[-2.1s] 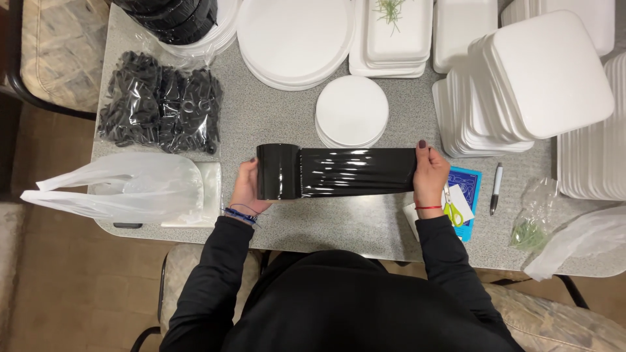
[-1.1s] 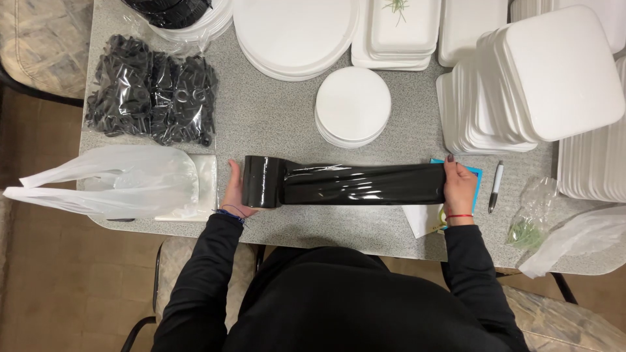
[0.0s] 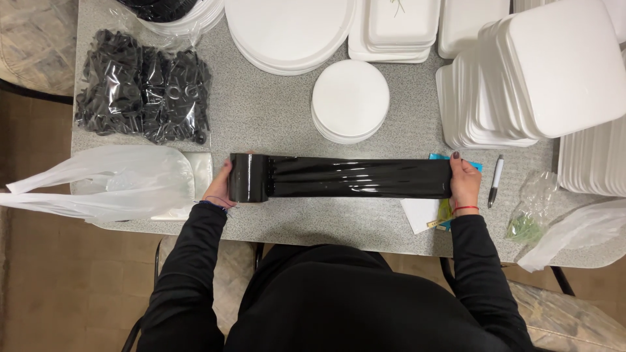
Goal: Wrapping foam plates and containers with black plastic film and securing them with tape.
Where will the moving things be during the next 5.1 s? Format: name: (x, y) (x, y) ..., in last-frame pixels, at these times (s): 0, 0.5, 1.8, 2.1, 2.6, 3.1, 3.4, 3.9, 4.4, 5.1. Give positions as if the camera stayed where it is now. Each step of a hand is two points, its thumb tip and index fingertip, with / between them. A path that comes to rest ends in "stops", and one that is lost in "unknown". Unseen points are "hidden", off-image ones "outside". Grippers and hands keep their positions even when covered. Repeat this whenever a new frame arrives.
roll of black plastic film: (249, 178) (253, 158) (261, 157) (263, 157) (251, 152) (243, 151) (245, 151) (239, 153) stops
left hand: (223, 159)/(246, 155) (235, 139)/(246, 142) (262, 141)/(252, 139) (263, 143)/(248, 137) (260, 152)/(230, 129) (247, 151)/(223, 128) (259, 152)/(238, 124) (310, 181)/(300, 146) stops
right hand: (457, 154)/(446, 162) (452, 147)/(447, 164) (438, 148)/(439, 167) (440, 148)/(441, 166) (443, 148)/(445, 165) (448, 147)/(449, 164) (445, 146)/(449, 159) (441, 144)/(449, 157) (435, 146)/(447, 158) (459, 152)/(463, 164)

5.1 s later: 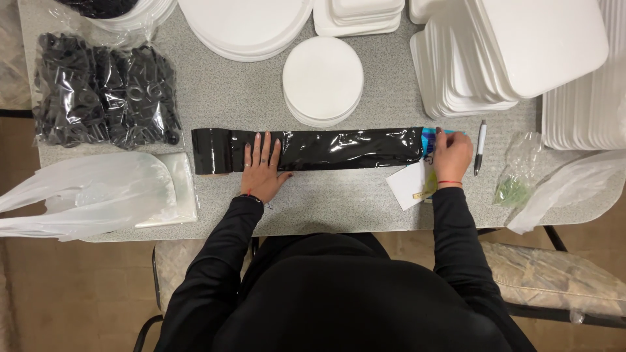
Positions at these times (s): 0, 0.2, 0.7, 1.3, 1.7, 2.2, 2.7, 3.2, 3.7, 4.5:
stack of small round white foam plates: (323, 79) (323, 79) (323, 79) (333, 88) (338, 84) (335, 83) (324, 135) (341, 168) (327, 152) (337, 151)
left hand: (291, 174)/(276, 140) (292, 175)/(276, 138) (292, 92)/(274, 93) (310, 100)/(305, 99) (312, 107)/(303, 75) (309, 107)/(297, 79) (293, 142)/(266, 100) (310, 196)/(307, 183) (283, 168)/(293, 135) (272, 140)/(289, 127)
right hand: (439, 130)/(444, 142) (445, 132)/(450, 141) (376, 83)/(381, 84) (365, 97)/(369, 88) (363, 103)/(372, 60) (361, 100)/(374, 57) (360, 145)/(367, 99) (378, 171)/(416, 129) (370, 156)/(381, 122) (380, 171)/(375, 173)

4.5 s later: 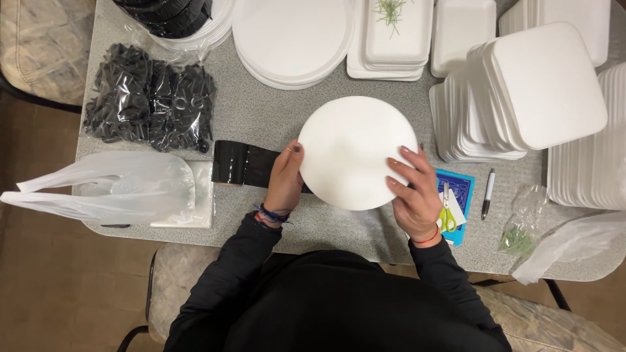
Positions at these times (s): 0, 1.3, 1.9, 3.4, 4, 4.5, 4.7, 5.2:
stack of small round white foam plates: (357, 153) (344, 148) (335, 153) (320, 171) stops
left hand: (295, 147)/(311, 138) (317, 161)/(295, 139) (308, 143)/(295, 119) (323, 198)/(326, 176) stops
right hand: (391, 181)/(387, 181) (390, 156)/(397, 136) (373, 147)/(374, 132) (429, 170)/(432, 172) (420, 181)/(424, 181) (429, 175)/(426, 172) (432, 161)/(421, 170) (432, 169)/(427, 172)

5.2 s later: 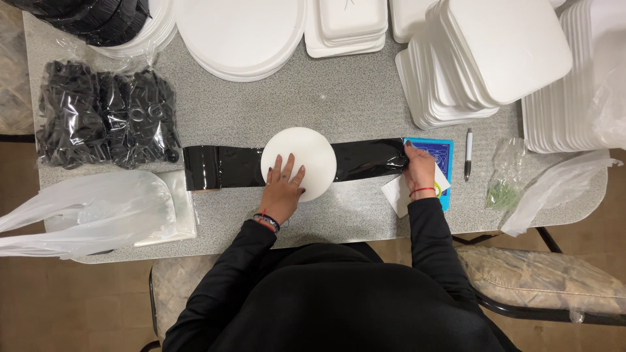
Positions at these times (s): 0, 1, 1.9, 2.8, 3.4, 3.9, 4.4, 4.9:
left hand: (303, 191)/(304, 169) (301, 191)/(302, 170) (300, 192)/(302, 171) (293, 189)/(298, 172) (271, 179)/(277, 157) (280, 178)/(273, 163) (286, 174)/(277, 176) (280, 178)/(275, 183)
right hand: (408, 144)/(403, 148) (403, 137)/(401, 149) (386, 136)/(379, 144) (304, 141)/(302, 150) (292, 144)/(295, 153) (283, 140)/(286, 155) (289, 145)/(287, 154) (289, 146)/(288, 156)

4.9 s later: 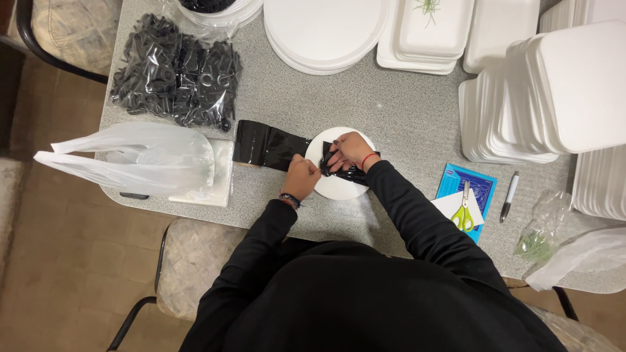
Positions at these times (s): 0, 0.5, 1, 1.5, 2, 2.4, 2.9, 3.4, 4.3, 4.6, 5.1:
small scrap of black film: hidden (314, 157) (314, 157) (314, 157) (315, 156) (308, 110) (303, 84) stops
left hand: (319, 170)/(314, 173) (332, 173)/(317, 179) (305, 159)/(299, 159) (300, 116)/(297, 119) (311, 164)/(311, 154) (305, 105)/(304, 108) (295, 86)/(300, 81) (335, 173)/(322, 183) (326, 162)/(319, 164) stops
right hand: (336, 141)/(333, 150) (336, 142)/(334, 151) (338, 142)/(334, 150) (338, 142)/(334, 149) (340, 140)/(335, 149) (340, 141)/(335, 149) (341, 141)/(335, 148) (339, 143)/(335, 150) (338, 151)/(335, 150) (338, 150)/(339, 145) (338, 140)/(336, 133)

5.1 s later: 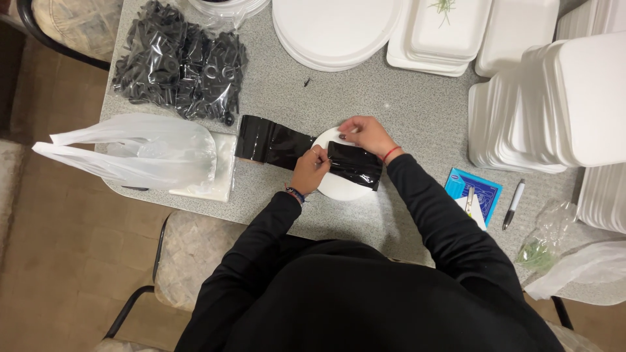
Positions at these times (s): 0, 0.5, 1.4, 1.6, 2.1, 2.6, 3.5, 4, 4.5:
left hand: (329, 161)/(324, 161) (330, 160)/(325, 161) (331, 170)/(335, 165) (332, 171)/(333, 169) (328, 176)/(329, 173) (335, 188)/(343, 169) (334, 194)/(342, 167) (332, 194)/(341, 164) (330, 166)/(334, 143)
right hand: (343, 137)/(341, 130) (336, 144)/(335, 139) (333, 142)/(335, 137) (334, 142)/(335, 137) (334, 138)/(335, 134) (333, 135)/(340, 127) (337, 191)/(367, 152) (329, 186)/(356, 139) (326, 185)/(342, 141)

